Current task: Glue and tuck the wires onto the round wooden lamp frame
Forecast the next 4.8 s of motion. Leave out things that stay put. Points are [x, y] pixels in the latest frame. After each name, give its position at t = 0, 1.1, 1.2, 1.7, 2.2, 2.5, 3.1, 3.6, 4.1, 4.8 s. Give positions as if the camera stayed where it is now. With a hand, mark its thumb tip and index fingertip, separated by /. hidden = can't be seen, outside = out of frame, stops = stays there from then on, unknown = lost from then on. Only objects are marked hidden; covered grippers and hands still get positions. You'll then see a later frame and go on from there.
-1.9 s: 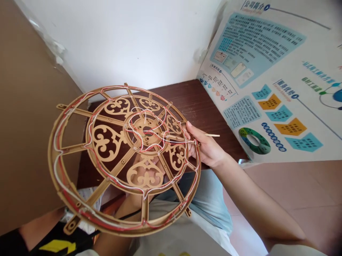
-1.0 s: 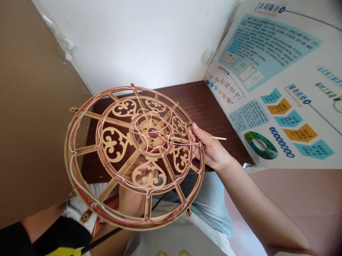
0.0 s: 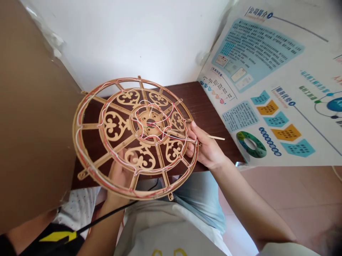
round wooden lamp frame with wires: [150, 124] [145, 124] [145, 124] [146, 125] [150, 125] [150, 127] [149, 132] [150, 132] [149, 135] [149, 137]
thin wooden stick: [210, 137] [197, 138] [197, 139] [199, 139] [205, 137] [208, 139] [209, 144] [211, 144] stops
left hand: [131, 152]/[130, 158] [145, 157]/[149, 143] [145, 156]/[150, 144] [142, 157]/[147, 145] [136, 158]/[134, 152] [134, 157]/[132, 153] [131, 160]/[130, 159] [127, 157]/[125, 155] [128, 156]/[124, 155] [123, 156]/[121, 157]
right hand: [191, 122]/[194, 141] [185, 123]/[181, 138] [186, 123]/[181, 138] [187, 122]/[182, 138] [189, 122]/[192, 139] [193, 123]/[194, 141] [193, 129]/[194, 148] stops

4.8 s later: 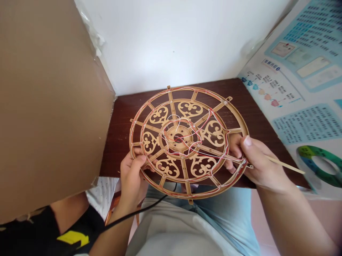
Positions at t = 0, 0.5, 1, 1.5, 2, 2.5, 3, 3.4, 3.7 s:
round wooden lamp frame with wires: [178, 138] [178, 140] [179, 139] [178, 147] [178, 149] [176, 151] stops
left hand: [149, 155]/[147, 155] [148, 156]/[145, 158] [145, 149]/[145, 152] [127, 143]/[124, 142] [142, 146]/[138, 139] [143, 147]/[133, 135] [139, 146]/[134, 140] [143, 151]/[136, 138] [142, 150]/[136, 136]
right hand: [242, 137]/[237, 160] [241, 140]/[236, 162] [242, 138]/[237, 161] [240, 138]/[236, 161] [240, 138]/[237, 162] [233, 143]/[234, 165] [235, 144]/[234, 166] stops

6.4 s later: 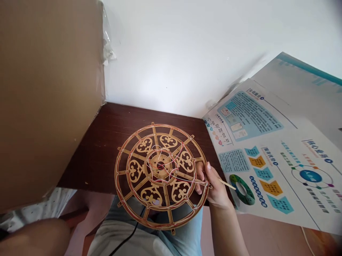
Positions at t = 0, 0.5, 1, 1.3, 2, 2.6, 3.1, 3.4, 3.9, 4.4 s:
round wooden lamp frame with wires: [161, 166] [161, 166] [167, 168] [167, 169] [164, 164] [166, 156] [167, 166] [163, 172] [162, 179] [161, 180]
thin wooden stick: [222, 181] [223, 183] [228, 182] [228, 181] [226, 181] [224, 177] [222, 174] [221, 175] [223, 179] [224, 181]
right hand: [205, 162]/[201, 180] [208, 163]/[203, 181] [213, 162]/[207, 181] [212, 160]/[208, 181] [211, 160]/[203, 179] [208, 155]/[199, 172] [205, 160]/[204, 175] [203, 162]/[203, 179] [205, 165]/[203, 184] [204, 166]/[203, 184]

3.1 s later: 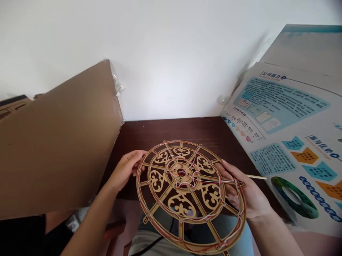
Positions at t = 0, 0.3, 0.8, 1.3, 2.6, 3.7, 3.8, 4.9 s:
round wooden lamp frame with wires: [182, 173] [179, 179] [179, 186] [178, 187] [178, 161] [174, 148] [174, 148] [177, 148]
thin wooden stick: [248, 176] [247, 177] [250, 183] [251, 185] [244, 179] [217, 183] [217, 184] [219, 189]
left hand: [145, 152]/[149, 154] [148, 157]/[150, 161] [147, 159]/[144, 168] [144, 162]/[148, 163] unknown
right hand: [221, 162]/[228, 180] [219, 164]/[227, 184] [222, 168]/[229, 191] [221, 168]/[228, 191] [223, 159]/[216, 170] [199, 172]/[200, 163] [196, 175]/[199, 164] [195, 173]/[205, 171]

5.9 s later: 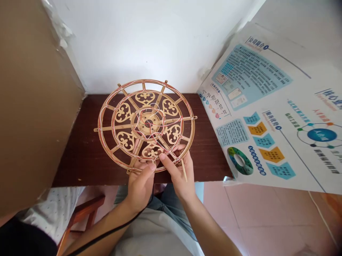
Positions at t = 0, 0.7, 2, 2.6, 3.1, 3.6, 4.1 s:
round wooden lamp frame with wires: [148, 124] [140, 124] [143, 127] [148, 125] [148, 124] [149, 125] [150, 126]
thin wooden stick: [183, 166] [205, 169] [186, 160] [196, 159] [196, 164] [194, 169] [184, 191]
left hand: [156, 160]/[148, 139] [144, 153]/[139, 138] [140, 153]/[140, 143] [144, 151]/[145, 141] [142, 151]/[146, 143] unknown
right hand: [161, 153]/[171, 152] [214, 172]/[197, 155] [182, 156]/[178, 165] [188, 164]/[177, 162] [163, 162]/[154, 158] [154, 162]/[150, 164] [147, 169]/[146, 170]

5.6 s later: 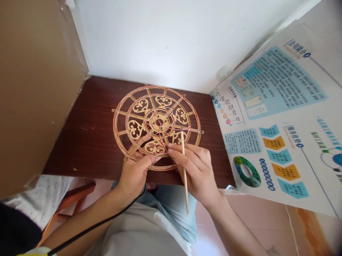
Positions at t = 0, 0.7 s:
thin wooden stick: [185, 171] [175, 178]
right hand: [177, 161]/[167, 153] [164, 167]/[158, 163]

